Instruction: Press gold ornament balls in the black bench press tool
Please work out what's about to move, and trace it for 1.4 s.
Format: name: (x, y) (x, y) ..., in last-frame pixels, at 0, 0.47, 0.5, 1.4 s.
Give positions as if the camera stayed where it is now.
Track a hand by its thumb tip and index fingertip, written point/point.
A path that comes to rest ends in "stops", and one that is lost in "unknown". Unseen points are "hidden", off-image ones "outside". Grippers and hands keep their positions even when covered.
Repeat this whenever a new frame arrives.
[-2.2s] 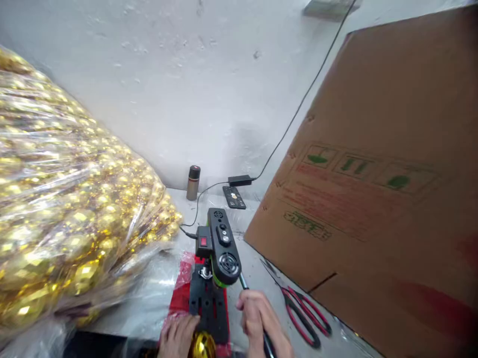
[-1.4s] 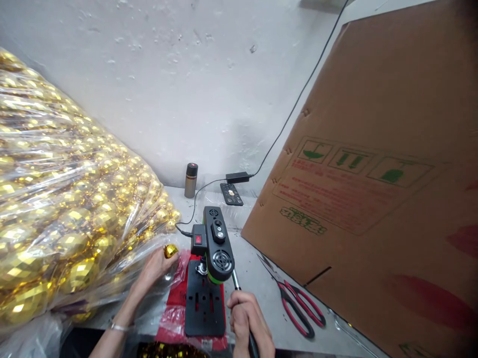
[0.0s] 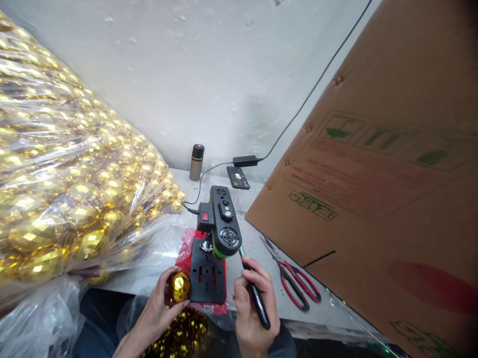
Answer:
gold faceted ornament ball: (178, 286) (205, 316) (205, 316) (210, 315)
black-handled press lever: (256, 295) (254, 285) stops
left hand: (181, 297)/(177, 269) (194, 328)/(198, 307) (195, 330)/(200, 308) (204, 331)/(200, 300)
right hand: (239, 281)/(238, 276) (205, 321)/(205, 297) (203, 324)/(203, 298) (214, 318)/(211, 295)

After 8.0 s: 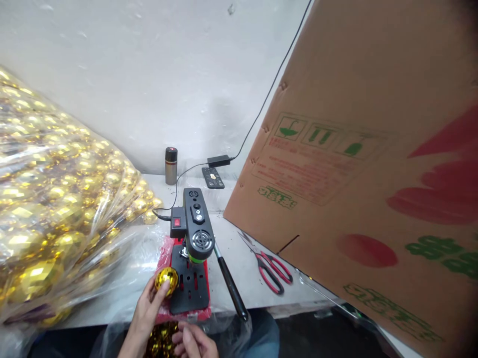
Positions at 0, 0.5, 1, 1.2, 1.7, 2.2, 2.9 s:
gold faceted ornament ball: (167, 280) (185, 274) (190, 278) stops
black-handled press lever: (231, 285) (231, 285) (231, 285) (231, 285) (226, 301) stops
left hand: (166, 279)/(168, 272) (187, 277)/(180, 262) (193, 284)/(189, 268) stops

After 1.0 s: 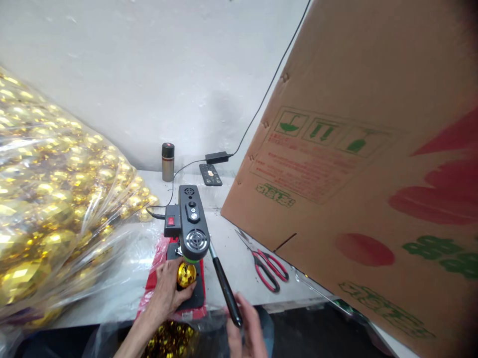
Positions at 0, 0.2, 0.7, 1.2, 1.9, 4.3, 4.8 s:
gold faceted ornament ball: hidden hidden hidden hidden hidden (145, 230) (154, 272)
black-handled press lever: (226, 288) (226, 288) (221, 299) (220, 302) (218, 301) hidden (222, 295)
left hand: (189, 280)/(185, 265) (189, 281)/(185, 266) (190, 283)/(187, 268) (189, 283)/(186, 269) (188, 282)/(186, 267) (155, 221)/(151, 226) (151, 263)/(156, 261)
right hand: (226, 315)/(230, 296) (217, 310)/(231, 273) (217, 295)/(205, 303) (218, 295)/(201, 304) (219, 299)/(202, 304) unknown

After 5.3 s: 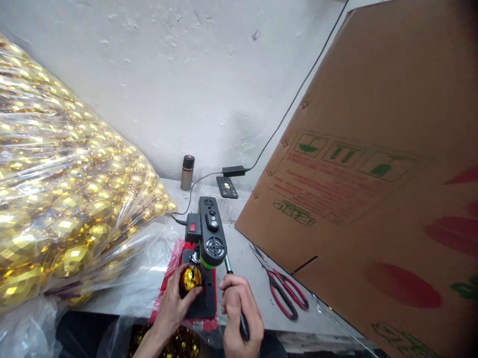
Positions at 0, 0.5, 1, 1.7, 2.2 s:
gold faceted ornament ball: (192, 278) (198, 282) (199, 283) stops
left hand: (195, 284)/(187, 266) (201, 292)/(198, 269) (203, 289)/(199, 273) stops
right hand: (234, 290)/(220, 306) (234, 290)/(218, 307) (234, 289)/(220, 310) (233, 297)/(218, 314) (233, 299)/(217, 312)

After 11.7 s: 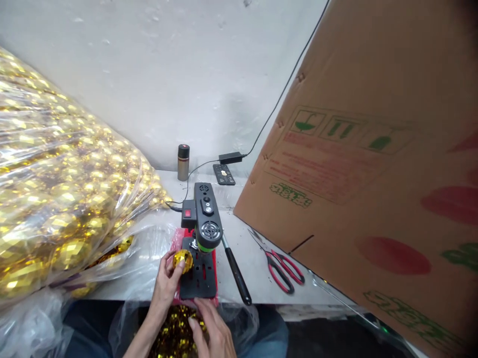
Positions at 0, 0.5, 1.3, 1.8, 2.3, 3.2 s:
gold faceted ornament ball: (183, 262) (195, 266) (202, 268) stops
black-handled press lever: (237, 273) (237, 273) (237, 273) (231, 284) stops
left hand: (183, 258)/(176, 251) (196, 272)/(193, 254) (202, 277)/(201, 260) (202, 278)/(202, 261) (202, 278)/(202, 261) (204, 278)/(204, 257)
right hand: (193, 319)/(190, 300) (216, 325)/(212, 307) (232, 285)/(241, 259) (232, 282)/(219, 294) unknown

